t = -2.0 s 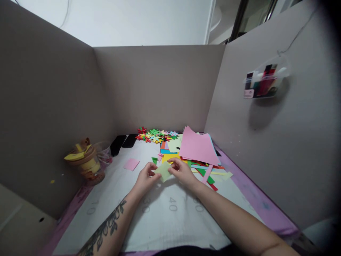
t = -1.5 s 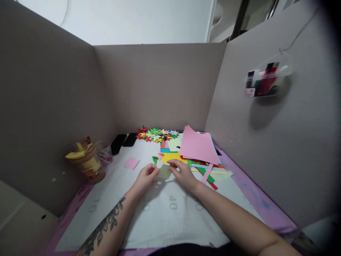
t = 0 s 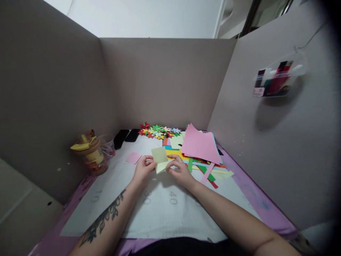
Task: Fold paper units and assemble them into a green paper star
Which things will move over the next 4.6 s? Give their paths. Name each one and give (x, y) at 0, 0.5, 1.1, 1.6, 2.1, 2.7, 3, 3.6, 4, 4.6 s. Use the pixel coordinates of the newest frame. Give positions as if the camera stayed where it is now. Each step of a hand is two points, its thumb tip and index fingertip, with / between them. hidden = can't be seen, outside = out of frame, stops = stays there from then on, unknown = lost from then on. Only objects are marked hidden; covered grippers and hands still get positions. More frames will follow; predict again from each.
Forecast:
light green paper: (161, 160) (164, 158) (164, 159) (164, 159) (164, 160) (166, 164) (166, 164) (166, 166) (168, 163) (165, 158)
left hand: (158, 163)/(153, 159) (158, 160)/(156, 157) (161, 164)/(159, 169) (161, 165)/(157, 169) (161, 164)/(155, 158) (163, 166)/(158, 162) (163, 167)/(158, 163) (163, 167)/(160, 163) (165, 171)/(162, 167) (164, 167)/(161, 164)
right hand: (167, 168)/(167, 169) (168, 162)/(171, 166) (169, 162)/(172, 166) (169, 162)/(173, 165) (169, 162)/(173, 166) (171, 161)/(172, 165) (171, 162)/(174, 166) (168, 168)/(170, 169) (171, 164)/(173, 166) (164, 166)/(168, 159)

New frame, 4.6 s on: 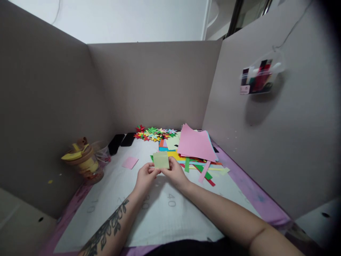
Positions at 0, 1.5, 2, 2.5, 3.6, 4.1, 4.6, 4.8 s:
light green paper: (161, 161) (162, 172) (162, 174) (163, 176) (162, 179) (160, 178) (160, 177) (161, 175)
left hand: (161, 170)/(157, 167) (159, 169)/(159, 169) (160, 170)/(159, 170) (158, 169)/(160, 168) (161, 170)/(157, 169) (158, 168)/(158, 170) (159, 167)/(158, 170) (160, 169)/(159, 173)
right hand: (160, 169)/(164, 162) (166, 165)/(168, 167) (164, 168)/(168, 168) (166, 169)/(166, 167) (166, 169)/(165, 172) (165, 170)/(165, 174) (164, 167)/(165, 170) (164, 167)/(165, 171)

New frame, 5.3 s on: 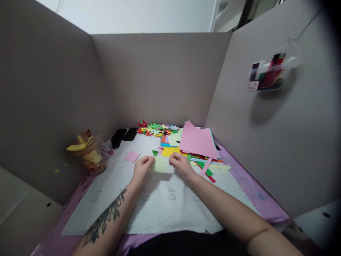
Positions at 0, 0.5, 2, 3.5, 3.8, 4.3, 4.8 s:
light green paper: (163, 165) (161, 160) (167, 166) (154, 159) (156, 160) (158, 161) (158, 156)
black and yellow utility knife: hidden hidden hidden (191, 148) (191, 142) (205, 143) (182, 160)
left hand: (155, 159)/(155, 163) (162, 165)/(160, 162) (162, 171)/(162, 166) (148, 155)/(149, 157) (150, 156)/(150, 158) (152, 157)/(153, 157) (154, 161)/(154, 159)
right hand: (169, 159)/(170, 162) (166, 162)/(169, 165) (170, 157)/(170, 158) (196, 152)/(195, 147) (195, 145)/(193, 142) (206, 138)/(202, 139) (176, 158)/(177, 155)

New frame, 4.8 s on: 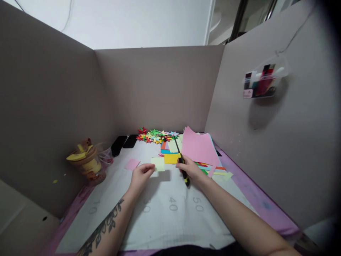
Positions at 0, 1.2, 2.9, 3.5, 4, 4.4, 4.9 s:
light green paper: (158, 164) (155, 174) hidden (158, 175) (152, 169) (157, 169) (156, 166)
black and yellow utility knife: (183, 168) (179, 170) (177, 178) (178, 176) (181, 170) (169, 175) (168, 175)
left hand: (154, 169)/(154, 167) (152, 177)/(151, 170) unknown
right hand: (177, 165)/(178, 162) (181, 176)/(175, 164) (177, 179)/(166, 175) (179, 178)/(169, 172) (186, 172)/(176, 165) (167, 173)/(164, 167) (165, 176)/(161, 171)

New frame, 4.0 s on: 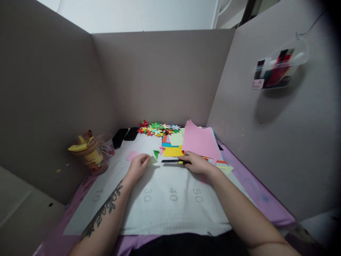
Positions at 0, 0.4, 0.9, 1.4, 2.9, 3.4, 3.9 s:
black and yellow utility knife: (182, 162) (170, 167) (169, 166) (179, 161) (178, 161) (178, 164) (177, 164)
left hand: (150, 159)/(151, 160) (154, 157)/(151, 159) (160, 163)/(157, 160) (152, 164)/(151, 161) (154, 169)/(151, 171) (156, 170)/(153, 174) (155, 171)/(154, 172)
right hand: (187, 164)/(177, 157) (168, 165)/(165, 159) (166, 168)/(162, 163) (183, 164)/(175, 157) (176, 164)/(169, 162) (177, 167)/(170, 164) (175, 168)/(169, 166)

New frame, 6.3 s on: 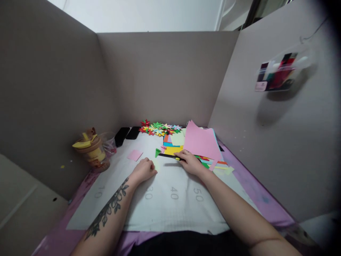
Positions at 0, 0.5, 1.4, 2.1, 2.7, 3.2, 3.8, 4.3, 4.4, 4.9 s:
light green paper: (157, 166) (162, 165) (153, 162) (151, 163) (154, 151) (167, 162) (158, 163) stops
black and yellow utility knife: (180, 158) (179, 163) (178, 164) (178, 164) (179, 159) (180, 159) (185, 163) stops
left hand: (156, 172)/(153, 170) (160, 167)/(156, 167) (148, 152)/(150, 152) (149, 156)/(149, 154) (155, 154)/(151, 146) (166, 161)/(163, 155) (153, 160)/(156, 160) (153, 162)/(158, 163) stops
right hand: (181, 160)/(174, 154) (181, 165)/(175, 158) (173, 162)/(170, 158) (179, 166)/(176, 160) (179, 151)/(175, 154) (173, 159)/(173, 150) (186, 165)/(178, 157) stops

